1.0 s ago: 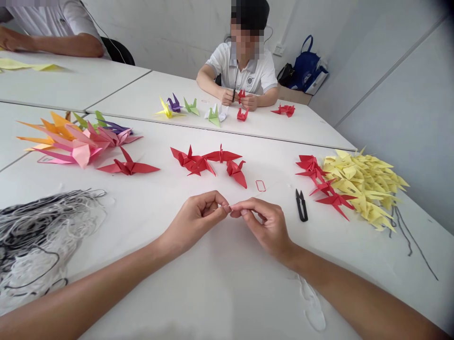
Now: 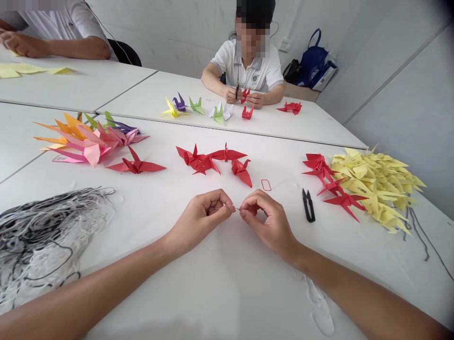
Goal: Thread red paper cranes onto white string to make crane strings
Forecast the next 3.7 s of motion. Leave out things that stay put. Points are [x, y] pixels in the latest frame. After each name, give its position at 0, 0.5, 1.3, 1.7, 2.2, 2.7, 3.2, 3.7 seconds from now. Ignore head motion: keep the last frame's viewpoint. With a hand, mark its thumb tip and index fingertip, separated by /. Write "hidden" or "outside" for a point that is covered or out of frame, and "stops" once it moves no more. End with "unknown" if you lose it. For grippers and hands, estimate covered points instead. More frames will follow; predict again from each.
sewing needle: [238, 209] [238, 209] [238, 210] [238, 208] [238, 208] [237, 208] [240, 204] [250, 194]
right hand: [243, 210]/[244, 215] [243, 210]/[243, 215] [243, 211]/[242, 214] [243, 210]/[242, 214] [243, 211]/[242, 214] [241, 212]/[242, 214] [245, 207]/[245, 212] [252, 195]/[252, 202]

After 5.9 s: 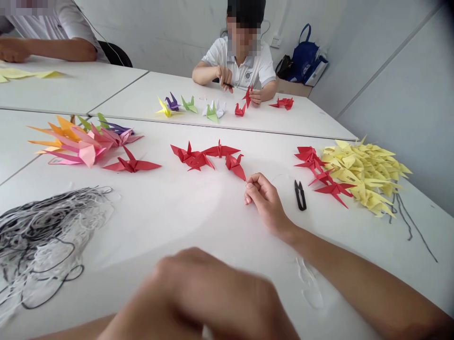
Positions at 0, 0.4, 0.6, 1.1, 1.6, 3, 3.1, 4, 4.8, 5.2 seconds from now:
white thread: [248, 209] [250, 215] [211, 238] stops
sewing needle: [246, 183] [247, 183] [246, 184] [238, 200] [240, 197] [232, 198] [232, 199] [231, 202] stops
left hand: outside [254, 315]/[269, 314] [238, 207]/[237, 214] [232, 205]/[231, 213] [231, 206]/[231, 213] [224, 204]/[225, 210] stops
right hand: [248, 184]/[249, 187] [249, 185]/[249, 189] [248, 184]/[248, 190] [237, 202]/[236, 202] [240, 200]/[241, 206] [236, 203]/[235, 209] stops

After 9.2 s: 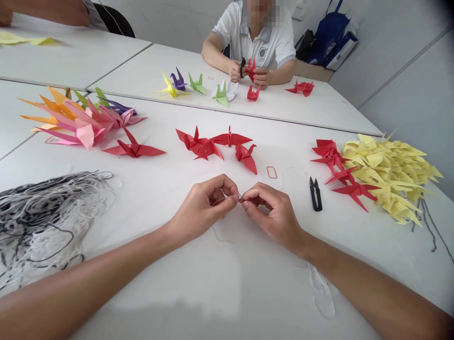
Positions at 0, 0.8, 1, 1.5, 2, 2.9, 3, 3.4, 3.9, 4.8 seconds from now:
sewing needle: [240, 196] [241, 197] [241, 197] [241, 197] [240, 197] [241, 198] [241, 198] [241, 198] [247, 194] [254, 197]
left hand: [236, 197]/[235, 201] [235, 198]/[235, 201] [234, 198]/[235, 201] [235, 197]/[235, 202] [235, 197]/[235, 201] [233, 196]/[235, 200] [234, 196]/[235, 200] [234, 197]/[235, 201] [237, 198]/[236, 204] [240, 204]/[238, 210]
right hand: [245, 203]/[245, 209] [246, 203]/[244, 209] [246, 203]/[244, 209] [246, 203]/[244, 209] [246, 203]/[245, 209] [246, 203]/[244, 209] [246, 203]/[245, 209] [245, 203]/[245, 209] [252, 198]/[249, 204] [257, 199]/[256, 203]

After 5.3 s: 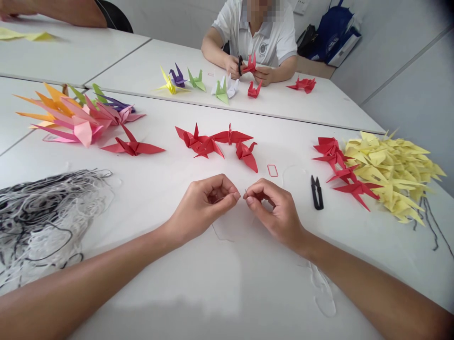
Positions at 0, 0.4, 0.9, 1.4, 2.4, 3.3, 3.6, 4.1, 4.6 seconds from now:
right hand: [249, 198]/[250, 204] [247, 202]/[246, 207] stops

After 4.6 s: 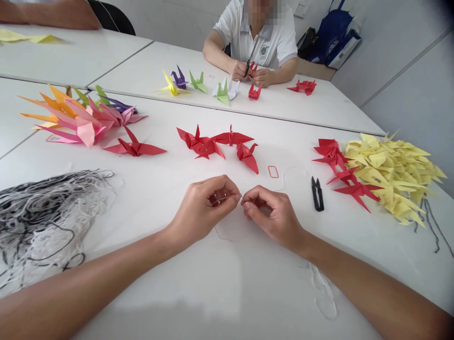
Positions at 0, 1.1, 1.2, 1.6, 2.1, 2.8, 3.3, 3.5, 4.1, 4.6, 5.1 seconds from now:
sewing needle: [243, 197] [243, 196] [248, 195] [249, 200] [247, 203] [255, 194] [243, 196] stops
left hand: [233, 197]/[236, 202] [236, 195]/[237, 202] [237, 196]/[237, 203] [244, 202]/[241, 209] [242, 204]/[238, 213] [238, 200]/[236, 207] [237, 195]/[233, 203] stops
right hand: [245, 206]/[246, 210] [247, 204]/[247, 209] [252, 199]/[251, 203] [253, 203]/[248, 204] [254, 203]/[250, 209] [257, 197]/[256, 201] [247, 206]/[248, 210] stops

